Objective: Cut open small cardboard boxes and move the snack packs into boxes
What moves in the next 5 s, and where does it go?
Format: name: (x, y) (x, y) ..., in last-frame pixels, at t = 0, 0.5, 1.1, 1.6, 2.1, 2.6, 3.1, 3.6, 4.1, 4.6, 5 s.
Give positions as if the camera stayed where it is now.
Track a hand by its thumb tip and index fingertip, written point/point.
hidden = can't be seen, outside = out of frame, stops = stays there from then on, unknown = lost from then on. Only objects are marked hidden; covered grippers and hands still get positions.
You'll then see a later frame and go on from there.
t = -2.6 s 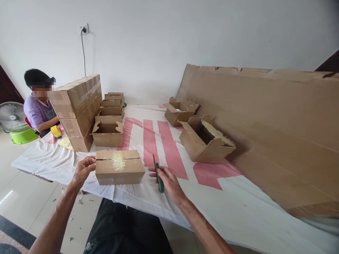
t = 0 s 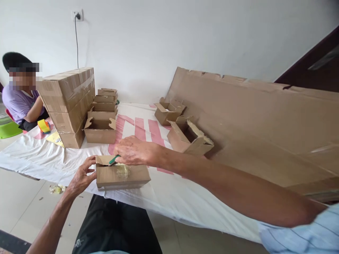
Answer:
small cardboard box: (122, 173) (124, 173) (126, 174) (127, 174) (126, 175) (127, 170) (125, 173) (124, 173) (124, 173) (127, 177) (132, 177)
green utility knife: (114, 159) (153, 160) (173, 166) (215, 200) stops
red rice cracker snack pack: hidden hidden (122, 166) (122, 166) (122, 166) (122, 166) (119, 168) (119, 168) (120, 167) (124, 146) (119, 138)
left hand: (101, 172)/(103, 164) (101, 169)/(102, 162) (103, 173)/(102, 159) (105, 183)/(101, 149) (103, 181)/(103, 150) (97, 162)/(103, 154) (111, 183)/(103, 164) (109, 185)/(102, 158) (109, 184)/(100, 156) (108, 174)/(101, 151) (107, 155)/(101, 145)
right hand: (117, 159)/(122, 162) (138, 155)/(143, 161) (163, 165)/(158, 163) (143, 167)/(143, 152) (130, 171)/(130, 148) (147, 158)/(140, 146) (137, 166)/(136, 169) (131, 162)/(134, 168) (133, 155)/(134, 161) (146, 127)/(148, 137) (141, 126)/(143, 135)

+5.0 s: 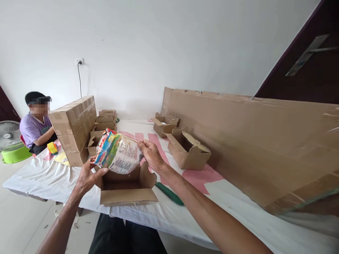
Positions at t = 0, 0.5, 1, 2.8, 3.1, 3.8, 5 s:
red rice cracker snack pack: (118, 152) (113, 153) (127, 161) (104, 142) (108, 146) (108, 139) (110, 142)
left hand: (109, 168)/(104, 160) (107, 161)/(104, 152) (111, 173)/(117, 164) unknown
right hand: (135, 141)/(139, 149) (133, 141)/(131, 147) (134, 152)/(132, 147) (116, 140)/(118, 140) (116, 144)/(116, 142) (119, 142)/(119, 145) (119, 145)/(120, 147)

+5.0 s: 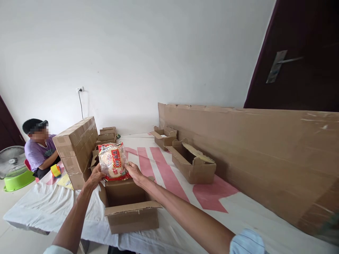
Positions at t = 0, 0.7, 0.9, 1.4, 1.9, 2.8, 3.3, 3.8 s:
small cardboard box: (130, 205) (130, 205) (135, 205) (142, 217) (139, 215) (139, 215) (141, 215) (141, 219)
red rice cracker snack pack: (113, 161) (120, 149) (134, 142) (132, 149) (114, 158) (108, 178) (107, 175) (107, 175)
left hand: (105, 176)/(108, 166) (114, 178)/(112, 166) (118, 211)/(116, 183) (120, 221)/(118, 190) (104, 168)/(98, 164) (110, 186)/(109, 173) (110, 183)/(108, 171) (110, 179)/(108, 168)
right hand: (123, 164)/(123, 165) (132, 153)/(132, 156) (145, 150)/(147, 152) (146, 155)/(146, 159) (130, 158)/(127, 158) (119, 168)/(117, 165) (168, 201)/(163, 201) (171, 209)/(162, 210)

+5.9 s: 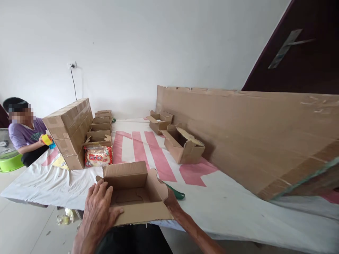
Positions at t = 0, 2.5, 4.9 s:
small cardboard box: (133, 194) (152, 167) (132, 147)
left hand: (122, 208)/(116, 188) (141, 185)/(132, 172) (109, 163)/(109, 158)
right hand: (150, 190)/(150, 185) (175, 186)/(176, 186) (150, 144)/(152, 141)

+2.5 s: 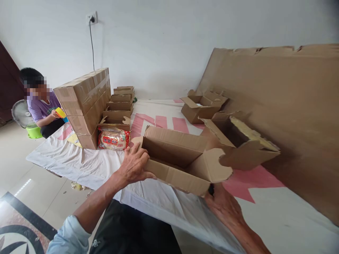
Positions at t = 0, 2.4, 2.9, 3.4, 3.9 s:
small cardboard box: (177, 161) (155, 135) (158, 135) (164, 138) (165, 139)
small white sticker: hidden hidden (138, 139) (141, 144) (142, 147)
left hand: (158, 179)/(150, 162) (122, 147)/(123, 142) (132, 154)/(133, 152) (142, 146)/(140, 146) (143, 145)/(140, 149)
right hand: (201, 186)/(202, 184) (180, 132)/(182, 128) (166, 144)/(161, 143) (176, 149)/(166, 149) (178, 153)/(166, 151)

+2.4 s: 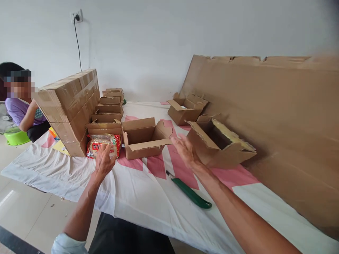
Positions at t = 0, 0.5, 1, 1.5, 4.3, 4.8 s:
small cardboard box: (146, 140) (149, 141) (156, 144) (156, 145) hidden (144, 144)
small white sticker: hidden (129, 145) (133, 150) (133, 153) hidden hidden
left hand: (113, 155)/(114, 149) (124, 161)/(125, 159) (134, 153)/(132, 152) (135, 151)/(132, 155) (42, 128)/(44, 135) (114, 159)/(114, 152)
right hand: (170, 137)/(171, 132) (158, 149)/(152, 149) (167, 155)/(158, 155) (170, 158)/(158, 157) unknown

